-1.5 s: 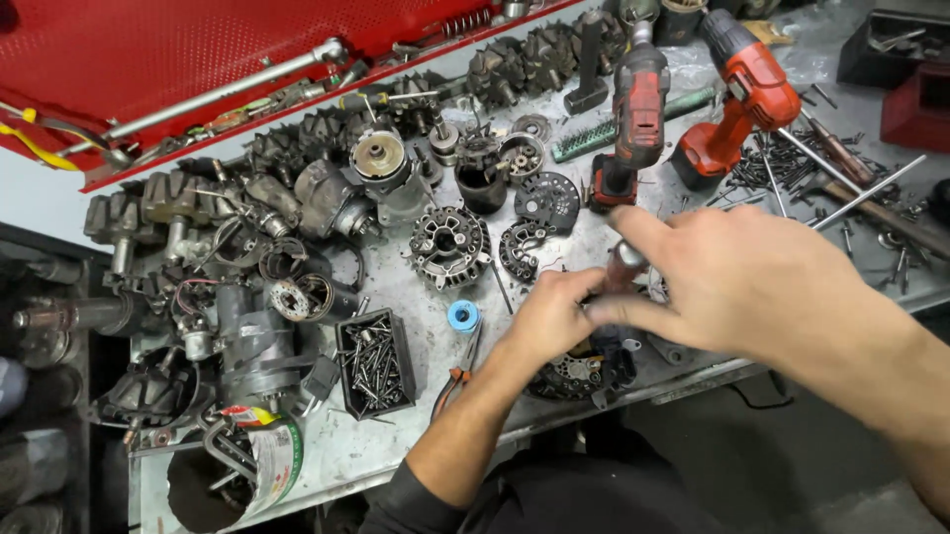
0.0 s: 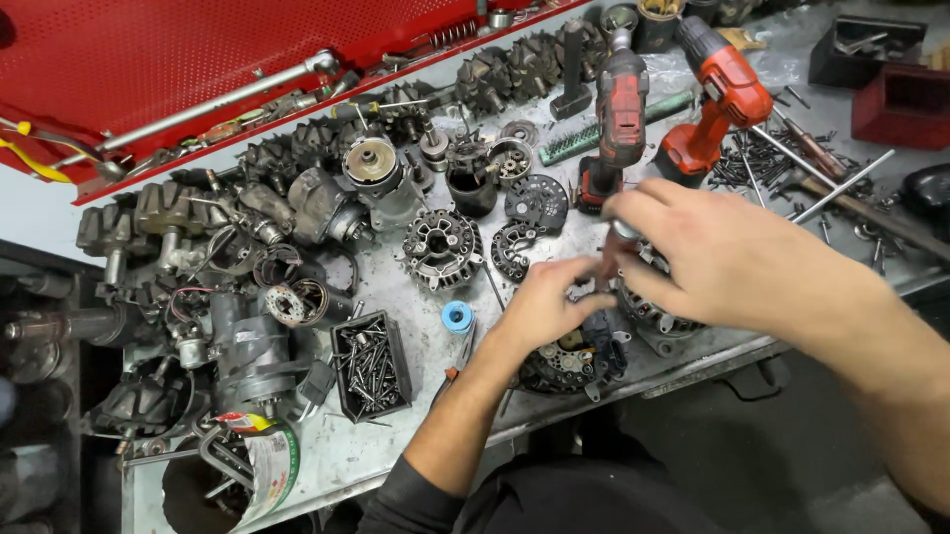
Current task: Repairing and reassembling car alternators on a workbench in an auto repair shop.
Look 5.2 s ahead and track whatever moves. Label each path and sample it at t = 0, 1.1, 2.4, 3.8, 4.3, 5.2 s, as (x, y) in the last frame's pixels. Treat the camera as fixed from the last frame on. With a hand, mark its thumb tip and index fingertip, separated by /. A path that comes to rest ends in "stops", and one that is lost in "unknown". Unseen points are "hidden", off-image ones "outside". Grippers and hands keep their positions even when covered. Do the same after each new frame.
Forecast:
long screwdriver with reddish-brown handle: (613, 255) (623, 235) (755, 246) (866, 357) (855, 353) (847, 354)
left hand: (613, 304)/(593, 276) (617, 303)/(620, 267) (586, 308)/(602, 299) (595, 314)/(604, 297) (596, 315)/(607, 305) (592, 323)/(593, 309)
right hand: (617, 269)/(613, 208) (617, 265)/(613, 197) (724, 276)/(735, 235) (835, 367)/(850, 349) (833, 364)/(852, 349) (827, 364)/(840, 349)

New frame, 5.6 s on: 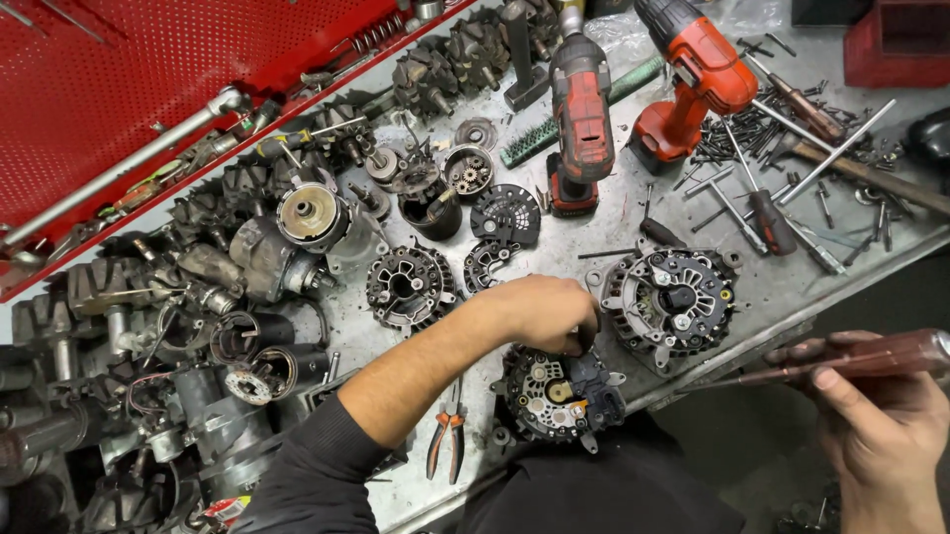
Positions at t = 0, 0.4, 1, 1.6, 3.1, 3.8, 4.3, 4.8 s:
long screwdriver with reddish-brown handle: (846, 362) (855, 374) (869, 391) (761, 439) (649, 390) (643, 430) hidden hidden
alternator with black regulator and orange clip: (555, 393) (555, 393) (555, 393) (566, 383) (559, 379) (565, 370) (550, 359) (552, 346)
left hand: (573, 356)/(584, 339) (569, 349)/(572, 330) (568, 351)/(562, 327) (600, 425)/(541, 339) (606, 416)/(540, 334) (611, 411)/(540, 331) (605, 388)/(538, 318) (607, 379)/(537, 318)
right hand: (824, 375)/(835, 354) (829, 386)/(843, 364) (839, 400)/(856, 369) (826, 468)/(744, 459) (657, 374)/(631, 412) (667, 437)/(660, 392) unknown

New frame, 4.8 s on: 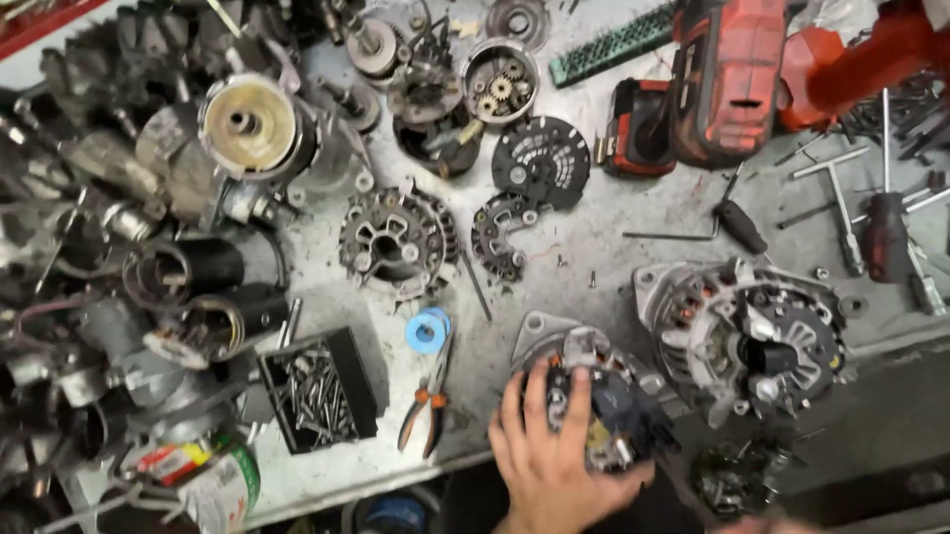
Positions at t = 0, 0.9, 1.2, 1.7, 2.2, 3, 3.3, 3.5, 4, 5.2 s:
alternator with black regulator and orange clip: (591, 403) (601, 472) (595, 487) (596, 483) (601, 487) (607, 489) (616, 505) (605, 472) (608, 499) (606, 502)
left hand: (654, 452)/(578, 367) outside/(682, 511) outside/(677, 509) outside/(679, 503) outside/(673, 509) outside/(665, 497) outside/(675, 511) (677, 532)/(662, 487) outside/(667, 514) outside/(661, 512)

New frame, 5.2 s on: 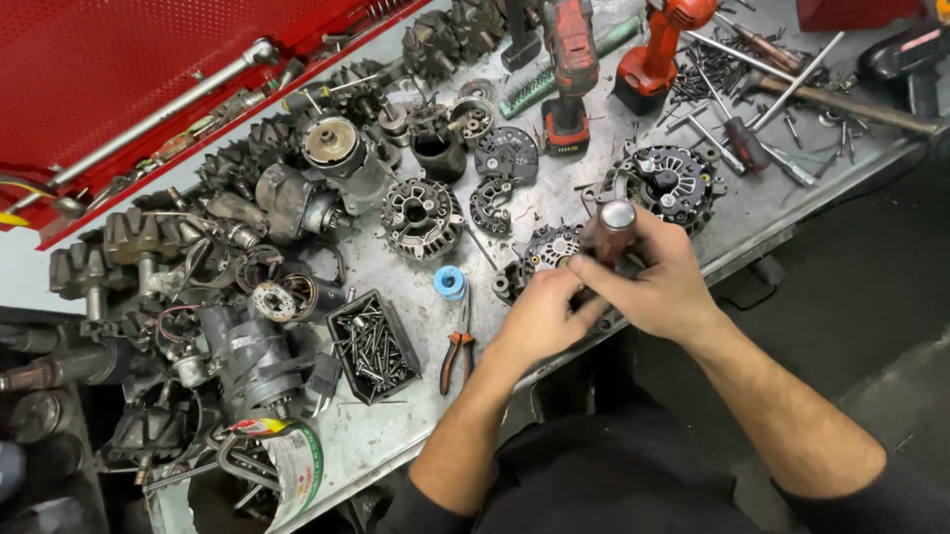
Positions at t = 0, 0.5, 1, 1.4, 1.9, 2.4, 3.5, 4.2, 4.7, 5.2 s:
long screwdriver with reddish-brown handle: (609, 237) (637, 236) (631, 248) (586, 244) (667, 218) (755, 195) (802, 232) (789, 217) (775, 169) (739, 171)
alternator with black regulator and orange clip: (558, 270) (559, 269) (559, 266) (560, 268) (569, 271) (575, 280) stops
left hand: (607, 302)/(598, 273) (600, 315)/(598, 288) (600, 306)/(593, 281) (602, 299)/(591, 284) (602, 316)/(592, 302) (591, 321)/(580, 313) (539, 220)/(525, 213) (617, 266)/(623, 245) (642, 246)/(645, 229) (648, 248)/(659, 231)
right hand: (579, 268)/(591, 249) (608, 269)/(591, 215) (595, 264)/(586, 238) (576, 272)/(588, 220) (644, 247)/(648, 204) (733, 228)/(737, 188) (782, 258)/(779, 231) (781, 232)/(767, 217) (817, 165)/(748, 181) (818, 158)/(707, 183)

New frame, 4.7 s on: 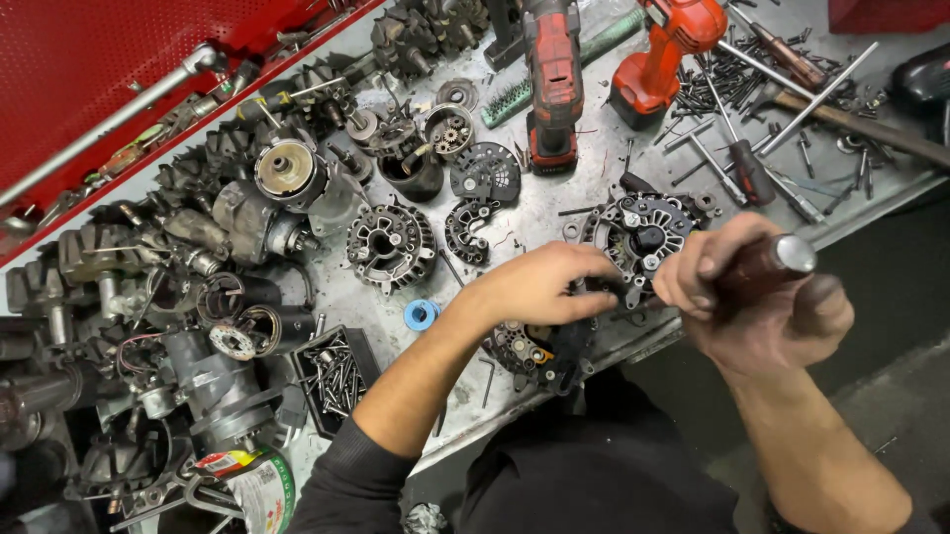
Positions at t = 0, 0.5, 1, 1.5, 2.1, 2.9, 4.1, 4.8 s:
long screwdriver with reddish-brown handle: (750, 273) (708, 268) (679, 271) (658, 256) (684, 274) (714, 268) (893, 290) (862, 212)
left hand: (608, 311)/(615, 287) (614, 317)/(628, 296) (610, 322)/(618, 295) (580, 322)/(592, 296) (632, 322)/(626, 293) (568, 304)/(575, 291) (597, 298)/(597, 296) (579, 283)/(583, 275)
right hand: (796, 283)/(720, 278) (798, 275)/(676, 269) (634, 282)/(657, 232) (673, 266)/(652, 198) (642, 285)/(669, 191) (691, 283)/(714, 232) (930, 293)/outside outside/(906, 212)

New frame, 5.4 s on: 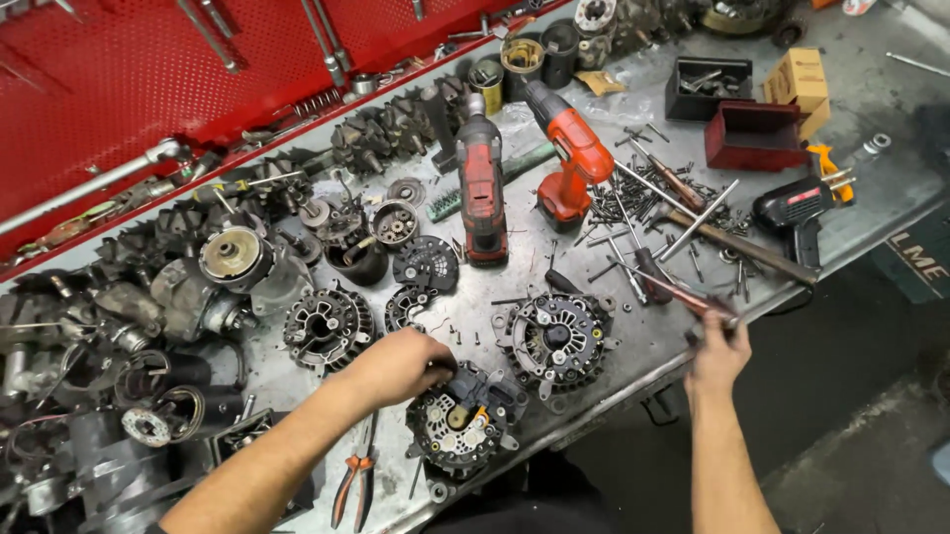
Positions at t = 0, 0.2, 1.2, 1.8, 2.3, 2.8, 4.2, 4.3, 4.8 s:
long screwdriver with reddish-brown handle: (689, 300) (671, 320) (618, 322) stops
left hand: (447, 378)/(444, 370) (446, 375)/(435, 367) (439, 379)/(427, 367) (439, 371)/(430, 362) (439, 384)/(434, 371) (439, 378)/(426, 367) (438, 383)/(428, 370) (438, 378)/(426, 366) (419, 342)/(405, 337)
right hand: (726, 312)/(727, 303) (673, 328)/(698, 317) (435, 458)/(456, 395) (443, 432)/(467, 380) (443, 437)/(469, 387) (444, 436)/(469, 386) (445, 437)/(472, 386) (446, 437)/(473, 385) (458, 448)/(479, 385)

